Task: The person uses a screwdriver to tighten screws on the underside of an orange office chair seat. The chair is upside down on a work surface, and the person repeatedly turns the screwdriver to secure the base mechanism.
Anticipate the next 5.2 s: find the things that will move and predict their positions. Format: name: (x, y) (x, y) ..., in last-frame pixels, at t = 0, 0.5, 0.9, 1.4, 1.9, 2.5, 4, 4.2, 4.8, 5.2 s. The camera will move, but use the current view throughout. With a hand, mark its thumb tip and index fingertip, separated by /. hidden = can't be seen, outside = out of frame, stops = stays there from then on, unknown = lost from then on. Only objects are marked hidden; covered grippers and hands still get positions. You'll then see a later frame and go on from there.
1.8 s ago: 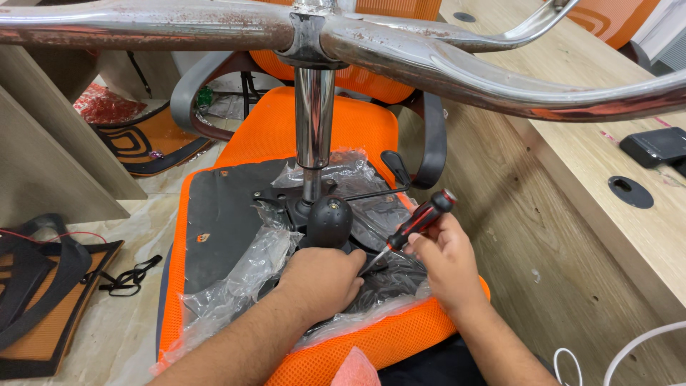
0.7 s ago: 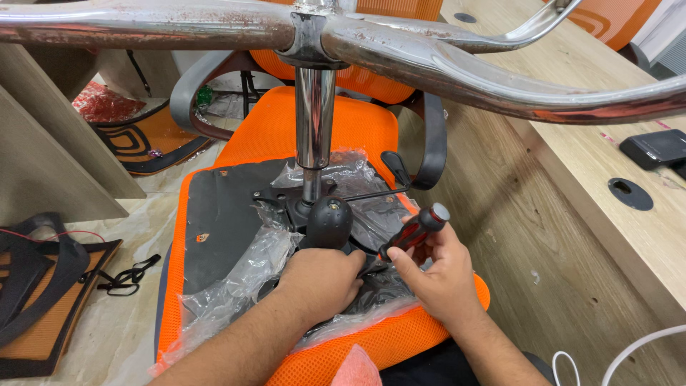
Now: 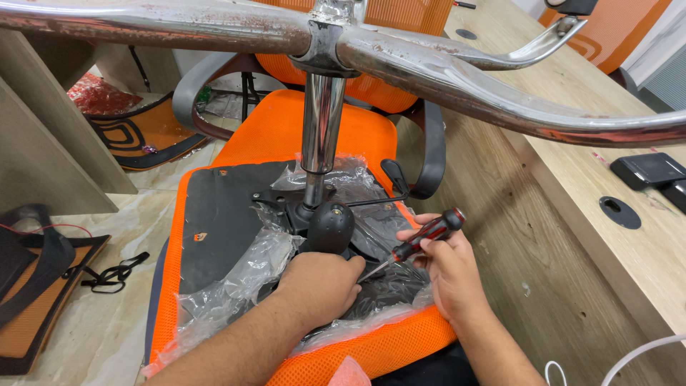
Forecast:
right hand: (423, 236)/(421, 218) (412, 240)/(418, 215) (411, 245)/(418, 220) (410, 235)/(414, 227) (410, 252)/(420, 229) (412, 251)/(419, 230) (427, 239)/(428, 226) (424, 240)/(425, 226) (426, 245)/(422, 225) (410, 254)/(418, 230)

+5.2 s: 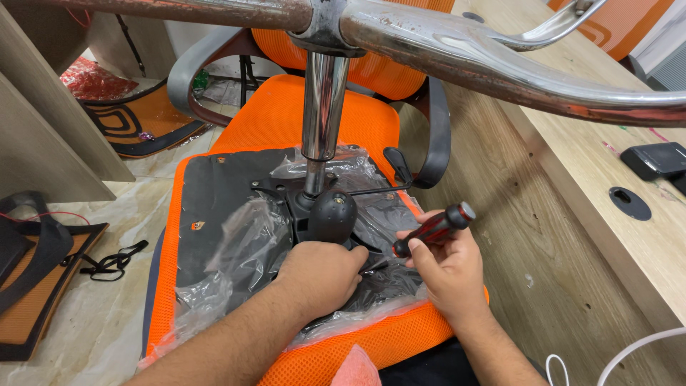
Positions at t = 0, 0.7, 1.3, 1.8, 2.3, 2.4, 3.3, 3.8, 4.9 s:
red and black screwdriver: (419, 237) (422, 236) (417, 245) (414, 242) (414, 245) (416, 247) (414, 248) (419, 253) (422, 248)
right hand: (415, 245)/(424, 220) (413, 236)/(423, 214) (415, 254)/(416, 222) (410, 254)/(411, 224) (408, 257)/(410, 226) (403, 254)/(412, 231) (406, 253)/(410, 227) (404, 258)/(409, 222) (403, 240)/(412, 227)

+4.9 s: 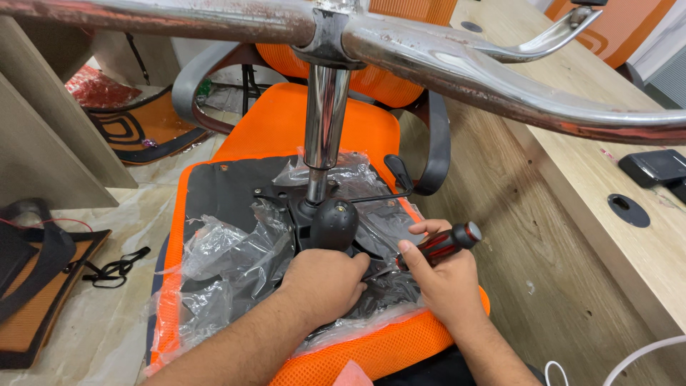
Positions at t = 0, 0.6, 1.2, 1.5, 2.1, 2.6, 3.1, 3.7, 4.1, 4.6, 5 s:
red and black screwdriver: (422, 253) (420, 244) (427, 247) (426, 238) (417, 241) (421, 238) (424, 234) (421, 230) stops
left hand: (362, 291)/(354, 274) (349, 283)/(355, 271) (357, 284)/(356, 275) (351, 279)/(352, 270) (332, 281)/(338, 277) (332, 280)/(343, 267) (335, 280)/(346, 266) (339, 278)/(348, 262) (350, 277)/(352, 260) (350, 279)/(355, 259) (346, 274)/(350, 245)
right hand: (403, 245)/(412, 232) (417, 251)/(418, 222) (423, 253)/(424, 228) (423, 239)/(428, 222) (426, 240)/(427, 214) (426, 240)/(438, 220) (436, 231)/(437, 213) (431, 229)/(429, 216) (433, 228)/(430, 215) (425, 227)/(430, 214) (421, 225)/(426, 213)

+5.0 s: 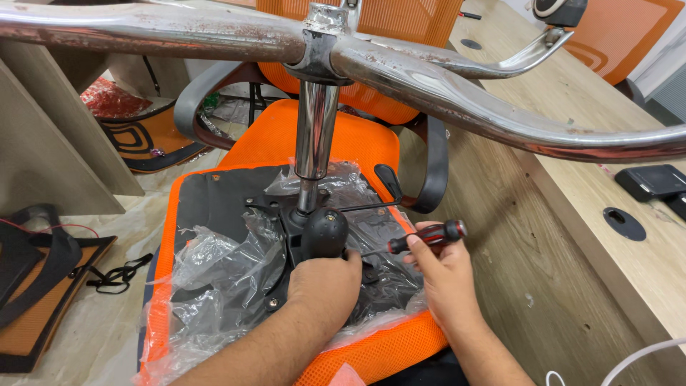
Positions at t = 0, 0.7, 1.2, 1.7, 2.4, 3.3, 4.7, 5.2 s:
left hand: (339, 286)/(345, 258) (340, 287)/(345, 263) (336, 292)/(344, 264) (338, 287)/(342, 271) (337, 288)/(343, 266) (337, 288)/(343, 271) stops
right hand: (413, 239)/(419, 227) (421, 236)/(421, 226) (419, 227)/(422, 224) (414, 225)/(414, 224) (426, 227)/(423, 216) (421, 233)/(410, 224) (417, 232)/(414, 229) (418, 228)/(416, 225)

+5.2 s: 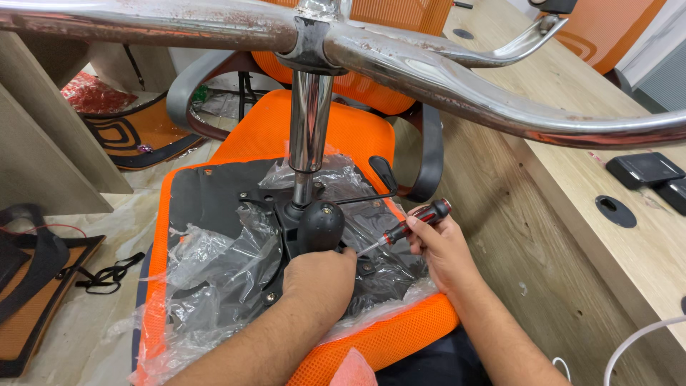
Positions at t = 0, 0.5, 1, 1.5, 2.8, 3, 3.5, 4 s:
red and black screwdriver: (405, 227) (406, 225) (409, 230) (407, 228) (412, 221) (415, 222) (433, 222) (426, 230)
left hand: (332, 282)/(341, 265) (336, 277)/(341, 264) (334, 279)/(339, 257) (336, 276)/(338, 266) (334, 280)/(337, 247) (332, 284)/(338, 246) (336, 280)/(345, 243) (339, 283)/(344, 269)
right hand: (413, 219)/(411, 215) (413, 223)/(410, 210) (409, 226)/(408, 218) (405, 232)/(402, 211) (416, 220)/(419, 208) (419, 218)/(421, 208) (437, 221)/(446, 209) (429, 226)/(434, 213)

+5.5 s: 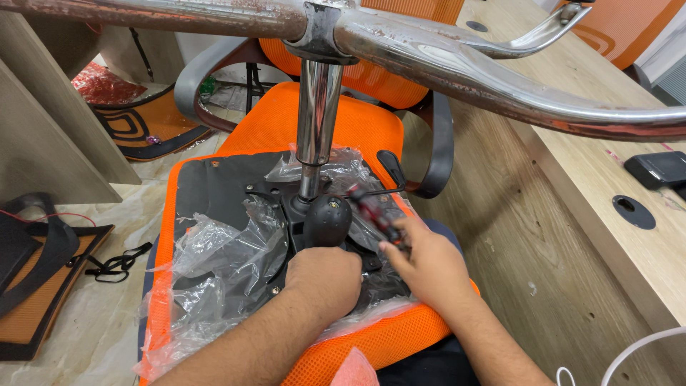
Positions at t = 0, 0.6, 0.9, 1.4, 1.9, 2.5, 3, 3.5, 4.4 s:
red and black screwdriver: (390, 232) (391, 213) (403, 207) (398, 226) (390, 220) (388, 209) (407, 203) (373, 221) (394, 217)
right hand: (386, 249)/(398, 226) (400, 236)/(404, 213) (421, 229)/(405, 223) (405, 218)/(404, 218) (389, 201)/(378, 206) (366, 239)/(374, 216) (378, 223)/(392, 201) (360, 251)/(365, 230) (372, 228)/(376, 224)

